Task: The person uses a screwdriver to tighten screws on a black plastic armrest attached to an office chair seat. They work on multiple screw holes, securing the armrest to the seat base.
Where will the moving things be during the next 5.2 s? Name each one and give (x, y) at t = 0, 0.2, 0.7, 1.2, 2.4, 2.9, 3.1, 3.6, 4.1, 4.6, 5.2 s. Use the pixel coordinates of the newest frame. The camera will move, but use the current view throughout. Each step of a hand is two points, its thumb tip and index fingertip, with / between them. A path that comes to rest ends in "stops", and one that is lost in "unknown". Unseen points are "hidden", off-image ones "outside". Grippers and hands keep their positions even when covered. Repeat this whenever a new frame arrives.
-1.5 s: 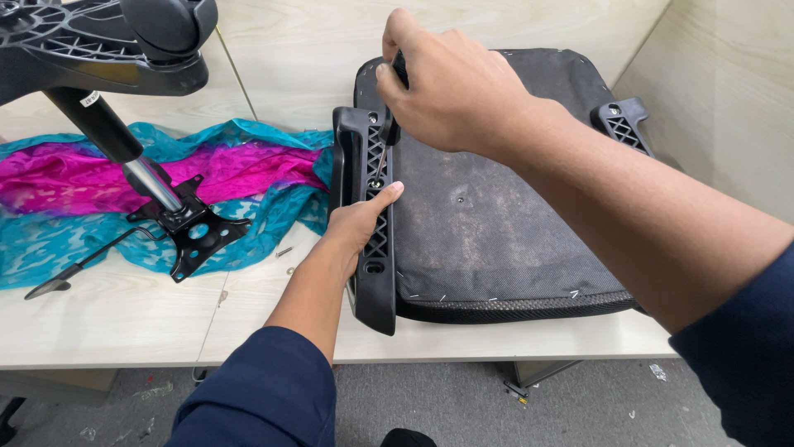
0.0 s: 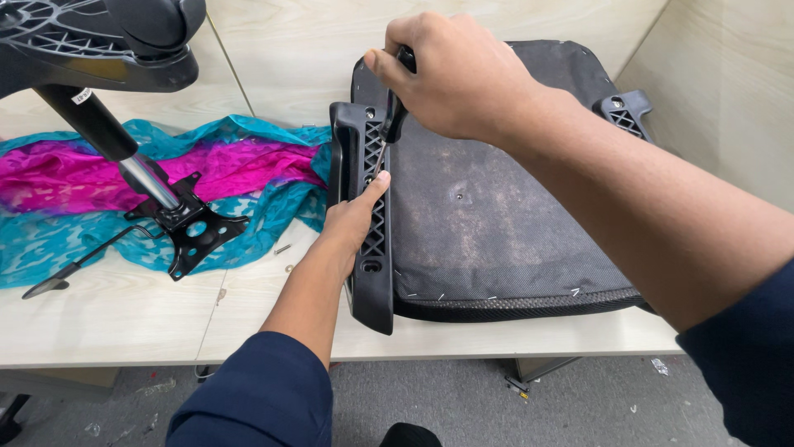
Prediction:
right hand: (383, 62)/(409, 74) (388, 58)/(398, 51) (385, 56)/(401, 42) (374, 55)/(416, 72) (381, 46)/(405, 49) (378, 51)/(408, 61) (385, 54)/(400, 57) (385, 51)/(399, 45) (398, 62)/(404, 48) (384, 60)/(399, 37) (385, 61)/(410, 63)

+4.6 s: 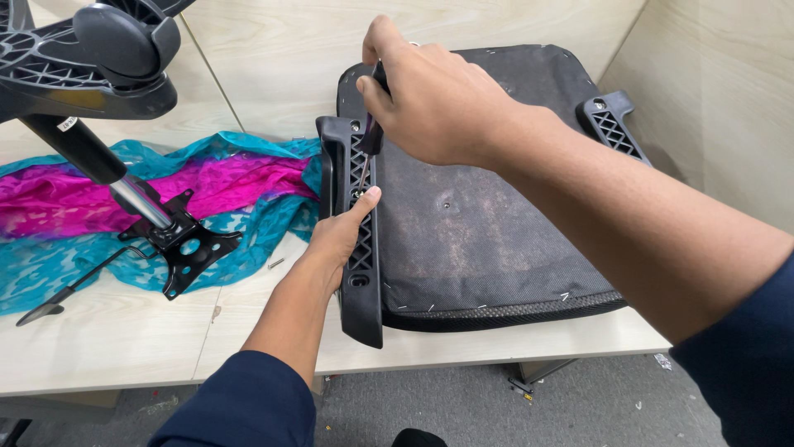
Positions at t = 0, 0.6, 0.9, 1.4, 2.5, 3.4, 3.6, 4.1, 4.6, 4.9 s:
right hand: (358, 76)/(373, 51) (361, 76)/(388, 75) (355, 75)/(366, 49) (359, 74)/(371, 54) (358, 73)/(389, 76) (356, 63)/(383, 72) (364, 59)/(379, 55) (358, 57)/(383, 57) (359, 65)/(392, 76) (351, 56)/(370, 55)

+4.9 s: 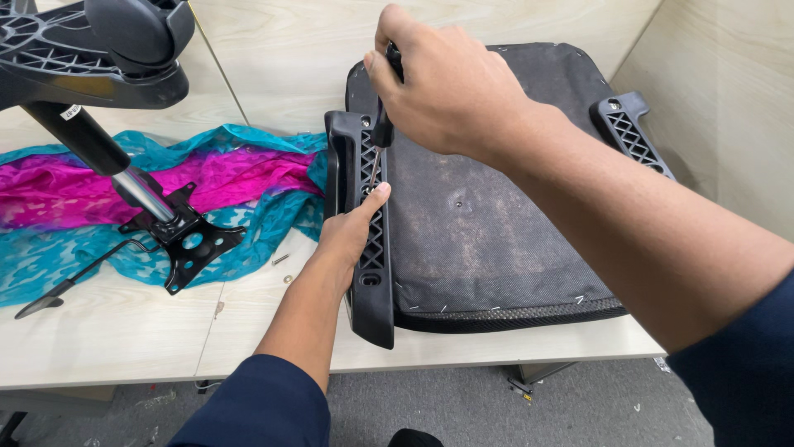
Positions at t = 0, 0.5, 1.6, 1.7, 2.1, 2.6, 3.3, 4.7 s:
black-handled screwdriver: (383, 123) (389, 123) (391, 124) (387, 126) (384, 131) (380, 135) (376, 139) (372, 135)
right hand: (368, 50)/(387, 50) (370, 62)/(408, 68) (378, 59)/(394, 63) (382, 67)/(401, 51) (379, 74)/(393, 53) (376, 77)/(385, 85) (360, 79)/(383, 82) (351, 71)/(384, 74)

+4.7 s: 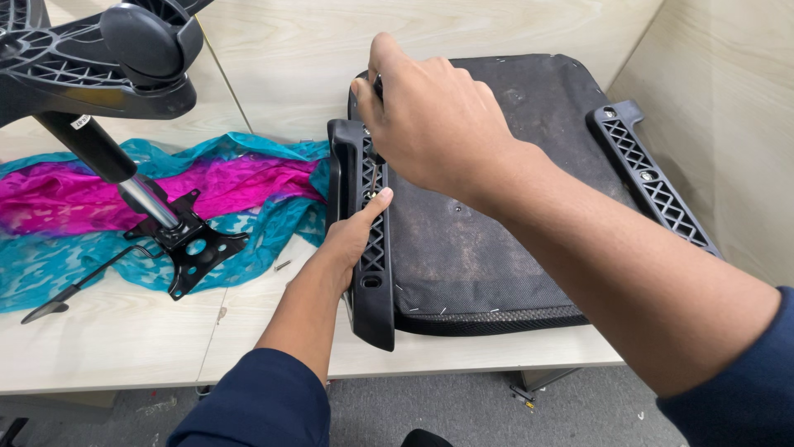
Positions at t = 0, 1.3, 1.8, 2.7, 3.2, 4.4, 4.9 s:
black-handled screwdriver: (375, 143) (392, 141) (389, 140) (395, 133) (371, 135) (386, 142) (386, 141)
right hand: (355, 81)/(387, 84) (379, 88)/(401, 93) (382, 89)/(398, 86) (389, 84)/(403, 70) (357, 94)/(360, 70) (378, 86)/(415, 126) (373, 88)/(399, 82)

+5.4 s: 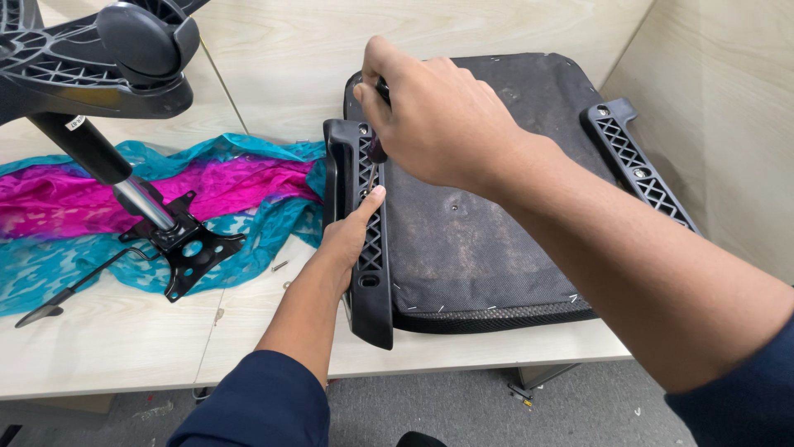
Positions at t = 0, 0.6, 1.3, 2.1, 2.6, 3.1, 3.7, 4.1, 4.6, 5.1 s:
black-handled screwdriver: (376, 143) (378, 143) (391, 133) (378, 137) (386, 128) (381, 141) (385, 140) (399, 132) (386, 142) (385, 155)
right hand: (363, 89)/(377, 84) (368, 81)/(385, 60) (380, 86)/(405, 91) (374, 82)/(389, 77) (372, 76)/(401, 75) (368, 83)/(384, 74) (375, 87)/(395, 76) (385, 70)/(416, 87) (372, 91)/(395, 89) (375, 120)/(397, 105)

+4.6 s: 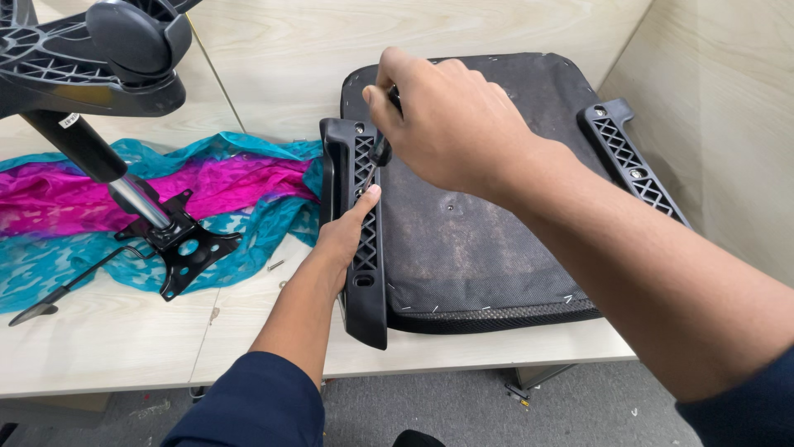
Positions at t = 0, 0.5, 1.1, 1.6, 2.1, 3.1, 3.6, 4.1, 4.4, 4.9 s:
black-handled screwdriver: (382, 143) (380, 155) (380, 153) (380, 149) (379, 156) (382, 149) (383, 148) (370, 145) (370, 141) (354, 135)
right hand: (368, 91)/(391, 89) (371, 120)/(393, 105) (390, 132)/(404, 104) (375, 121)/(394, 90) (374, 134)/(397, 89) (367, 125)/(391, 74) (375, 117)/(408, 85) (352, 101)/(389, 96) (350, 93)/(378, 81) (332, 87)/(354, 75)

